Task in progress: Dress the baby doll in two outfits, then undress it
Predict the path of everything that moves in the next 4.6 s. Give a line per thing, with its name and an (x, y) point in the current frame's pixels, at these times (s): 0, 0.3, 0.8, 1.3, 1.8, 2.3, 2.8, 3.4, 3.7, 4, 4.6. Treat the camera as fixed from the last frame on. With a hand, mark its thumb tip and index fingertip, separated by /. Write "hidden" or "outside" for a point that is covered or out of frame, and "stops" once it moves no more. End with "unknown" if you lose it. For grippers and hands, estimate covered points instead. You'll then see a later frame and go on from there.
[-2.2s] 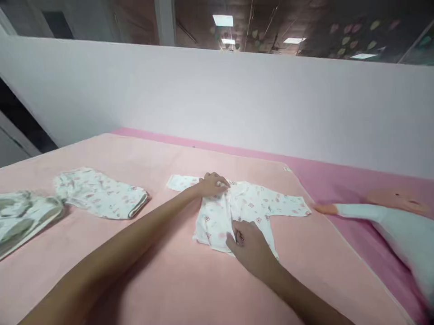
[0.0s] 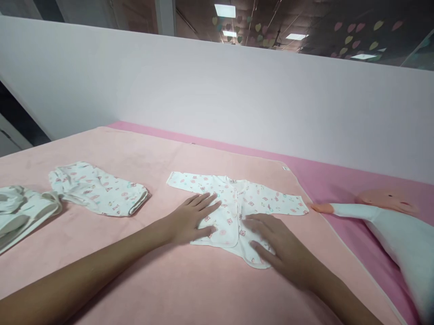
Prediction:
white printed long-sleeved baby shirt: (234, 215) (234, 215) (236, 219) (237, 221) (236, 219) (234, 219) (234, 222) (239, 230) (239, 214) stops
left hand: (215, 228)/(223, 202) (229, 208)/(228, 199) (253, 186)/(250, 184) (251, 196)/(251, 185) (250, 191)/(250, 184) (245, 189)/(246, 186) (258, 201)/(258, 188) (248, 220)/(258, 208) (234, 248)/(249, 224) (236, 249)/(243, 239) (235, 244)/(239, 244)
right hand: (255, 241)/(244, 223) (271, 228)/(265, 215) (271, 234)/(262, 223) (262, 249)/(260, 250) (261, 251)/(262, 254) (261, 261)/(262, 269) (262, 247)/(251, 221) (258, 255)/(246, 229) (258, 263)/(248, 227) stops

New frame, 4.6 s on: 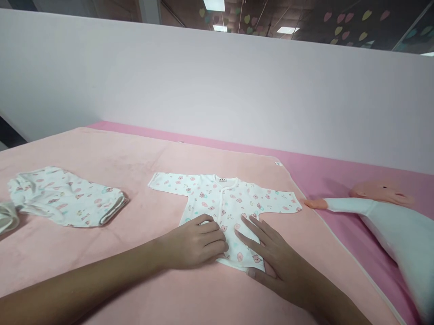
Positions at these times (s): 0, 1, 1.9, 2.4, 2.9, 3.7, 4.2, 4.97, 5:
white printed long-sleeved baby shirt: (227, 215) (226, 220) (233, 227) (234, 232) (234, 232) (229, 219) (228, 209) (222, 216) (222, 216)
left hand: (220, 251)/(225, 250) (233, 192)/(220, 197) (254, 198)/(261, 195) (262, 206)/(261, 197) (255, 203)/(262, 197) (223, 200)/(220, 188) (224, 193)/(216, 191) (183, 173)/(180, 175) (183, 173)/(180, 176)
right hand: (249, 269)/(237, 231) (238, 262)/(238, 260) (278, 230)/(297, 241) (287, 235)/(297, 239) (259, 245)/(251, 215) (252, 244)/(247, 227) (209, 230)/(222, 240) (167, 245)/(158, 223) (167, 248)/(158, 225)

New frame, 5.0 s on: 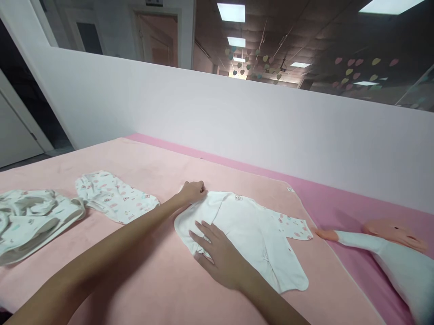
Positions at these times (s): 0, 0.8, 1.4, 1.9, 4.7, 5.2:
white printed long-sleeved baby shirt: (241, 233) (245, 233) (249, 228) (235, 236) (228, 234) (228, 234)
baby doll with white cloth body: (410, 273) (410, 273) (410, 273) (410, 273) (264, 235) (261, 235)
left hand: (206, 189)/(203, 191) (224, 198)/(227, 198) (226, 205)/(226, 191) (222, 201)/(226, 193) (225, 200)/(221, 196) (221, 208)/(220, 202)
right hand: (199, 253)/(191, 233) (196, 259)/(188, 236) (223, 224)/(217, 208) (249, 215)/(247, 202) (289, 220)/(286, 214) (295, 253)/(300, 229)

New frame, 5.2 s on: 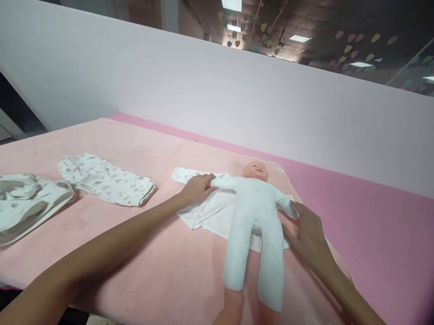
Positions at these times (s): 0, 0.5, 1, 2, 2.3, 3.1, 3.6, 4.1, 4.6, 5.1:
left hand: (216, 187)/(215, 182) (217, 187)/(216, 181) (214, 187)/(213, 178) (220, 183)/(213, 181) (217, 181)/(213, 186) (214, 178)/(210, 182) (207, 168)/(205, 171) (205, 166)/(205, 170) (207, 167)/(206, 170) (212, 174)/(211, 175)

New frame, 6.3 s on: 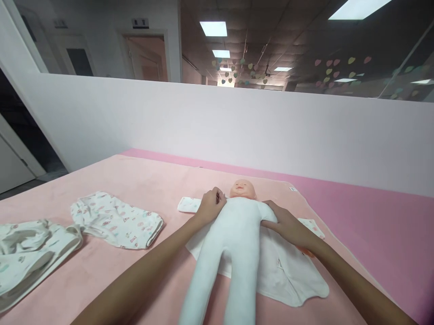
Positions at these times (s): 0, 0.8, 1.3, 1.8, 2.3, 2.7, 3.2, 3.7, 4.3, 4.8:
white printed long-sleeved baby shirt: (267, 255) (268, 253) (268, 252) (270, 258) (265, 253) (265, 252) (265, 249) (266, 247) (267, 257) (266, 241)
baby doll with white cloth body: (239, 227) (235, 224) (235, 223) (238, 222) (231, 219) (230, 219) (229, 220) (231, 221) (234, 229) (236, 224)
left hand: (224, 196)/(223, 200) (218, 199)/(216, 202) (217, 199)/(215, 201) (274, 234)/(273, 221) (270, 209)/(275, 197) (261, 207)/(276, 199) (265, 215)/(269, 212) (266, 221)/(263, 207) (246, 210)/(260, 203) (179, 220)/(186, 206)
right hand: (261, 217)/(258, 210) (258, 220)/(255, 214) (272, 229)/(276, 225) (283, 232)/(278, 226) (282, 216)/(282, 226) (273, 223)/(275, 226) (289, 217)/(299, 224) (280, 218)/(287, 226) (255, 209)/(255, 213) (308, 253)/(295, 240)

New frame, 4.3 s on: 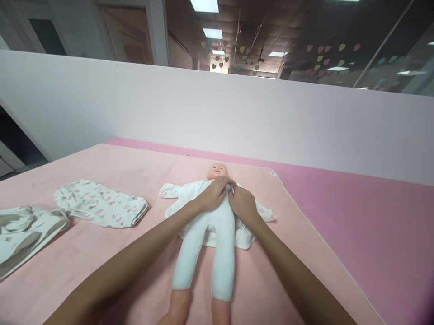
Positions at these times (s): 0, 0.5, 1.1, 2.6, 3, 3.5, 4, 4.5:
white printed long-sleeved baby shirt: (240, 227) (241, 215) (246, 206) (250, 208) (250, 208) (250, 207) (250, 209) (251, 212)
baby doll with white cloth body: (214, 207) (216, 202) (222, 198) stops
left hand: (223, 189)/(236, 183) (164, 201)/(172, 189) (172, 187)/(174, 184) (171, 202)/(167, 201) (171, 206)/(171, 203) (197, 236)/(201, 236) (199, 237)/(198, 240) (196, 185)/(195, 181)
right hand: (233, 190)/(234, 193) (273, 222)/(265, 213) (261, 196)/(265, 195) (282, 218)/(284, 232) (274, 222)/(283, 237) (248, 243)/(247, 242) (249, 245)/(253, 251) (258, 192)/(258, 188)

